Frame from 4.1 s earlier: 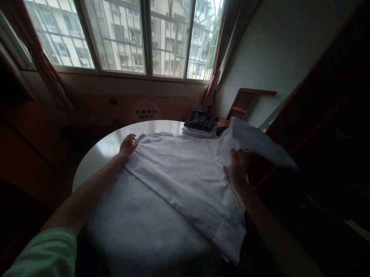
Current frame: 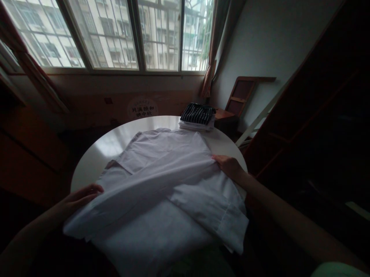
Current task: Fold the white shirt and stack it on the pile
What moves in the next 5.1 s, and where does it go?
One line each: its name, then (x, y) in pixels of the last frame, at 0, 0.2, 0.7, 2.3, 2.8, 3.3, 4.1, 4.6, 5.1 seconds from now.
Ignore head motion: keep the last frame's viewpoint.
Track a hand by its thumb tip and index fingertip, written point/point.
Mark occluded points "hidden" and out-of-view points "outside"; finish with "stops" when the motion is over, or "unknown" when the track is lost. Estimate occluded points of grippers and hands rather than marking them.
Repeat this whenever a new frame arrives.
left hand: (101, 192)/(100, 191) (100, 196)/(103, 191) (94, 234)/(103, 211) (99, 209)/(90, 220) (103, 204)/(97, 213) (104, 205)/(97, 214) (102, 198)/(96, 206) (152, 160)/(154, 155) (163, 162)/(167, 155)
right hand: (217, 161)/(212, 159) (216, 162)/(211, 159) (216, 162)/(211, 158) (219, 163)/(212, 160) (193, 151)/(192, 145) (195, 141)/(194, 137) (196, 139)/(199, 139) (190, 152)/(189, 144) (169, 179)/(165, 167)

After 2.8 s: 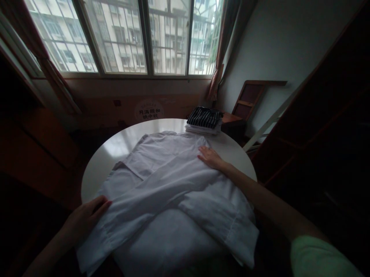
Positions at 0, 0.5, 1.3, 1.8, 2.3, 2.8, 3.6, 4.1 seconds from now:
left hand: (111, 204)/(105, 213) (111, 205)/(105, 214) (110, 198)/(104, 206) (159, 163)/(161, 158) (169, 165)/(174, 158) stops
right hand: (200, 155)/(199, 149) (201, 145)/(200, 141) (202, 143)/(205, 144) (196, 156)/(195, 147) (175, 183)/(171, 171) (147, 207)/(147, 206) (140, 209)/(140, 208) (138, 211)/(138, 209)

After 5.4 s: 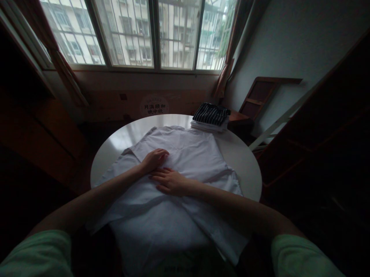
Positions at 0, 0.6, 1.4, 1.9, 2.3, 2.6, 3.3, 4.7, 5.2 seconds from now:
white long-sleeved shirt: (175, 186) (174, 190) (173, 188) (172, 186) (173, 186) (173, 185) (178, 189) (176, 177) (174, 177)
left hand: (165, 156)/(169, 155) (138, 199)/(141, 182) (159, 186)/(155, 171) (144, 193)/(139, 177) (145, 193)/(139, 177) (139, 189)/(140, 176) (166, 162)/(154, 164) (163, 145)/(161, 140) (118, 144)/(115, 142)
right hand: (156, 188)/(149, 179) (156, 189)/(148, 178) (158, 185)/(152, 172) (205, 162)/(206, 153) (208, 153)/(208, 148) (216, 149)/(213, 148) (247, 190)/(247, 192) (212, 148)/(215, 144) (223, 148)/(225, 144)

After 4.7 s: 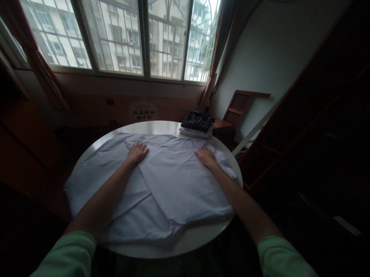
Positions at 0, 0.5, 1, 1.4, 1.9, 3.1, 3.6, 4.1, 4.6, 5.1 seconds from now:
white long-sleeved shirt: (161, 183) (159, 183) (159, 183) (157, 182) (157, 184) (160, 185) (160, 177) (159, 172) stops
left hand: (149, 150)/(146, 145) (100, 150)/(96, 148) unknown
right hand: (195, 153)/(198, 149) (206, 152)/(208, 149) (213, 152)/(214, 150) (213, 152)/(214, 150) (213, 153)/(214, 150) (210, 155)/(209, 152) stops

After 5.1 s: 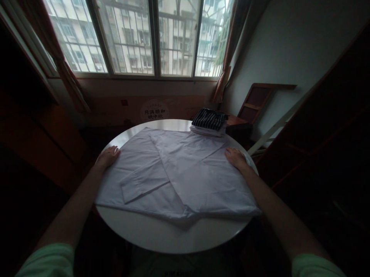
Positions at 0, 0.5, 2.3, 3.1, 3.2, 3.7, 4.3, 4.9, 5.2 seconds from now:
white long-sleeved shirt: (173, 171) (174, 171) (174, 161) stops
left hand: (119, 151)/(118, 149) (148, 167)/(152, 158) (126, 143)/(123, 143) (112, 161)/(110, 164) (111, 163)/(110, 164) (111, 160)/(109, 162) (122, 151)/(121, 153) (121, 149)/(118, 150) (124, 150)/(123, 147)
right hand: (226, 152)/(225, 150) (205, 165)/(202, 157) (237, 166)/(239, 167) (257, 176)/(259, 182) (261, 178)/(260, 182) (261, 184)/(260, 189) (235, 163)/(235, 164) (234, 162)/(236, 166) (234, 163)/(235, 162)

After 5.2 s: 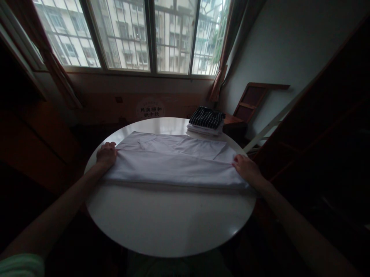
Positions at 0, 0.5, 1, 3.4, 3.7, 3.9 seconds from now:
white long-sleeved shirt: (173, 162) (172, 160) (172, 162) (171, 169) (171, 173) (171, 173)
left hand: (118, 149)/(117, 146) (181, 169)/(182, 160) (136, 160)/(136, 153) unknown
right hand: (232, 162)/(232, 161) (178, 167)/(178, 159) (218, 171)/(219, 162) (232, 167)/(229, 165) (242, 177)/(235, 173) (243, 175)/(236, 172)

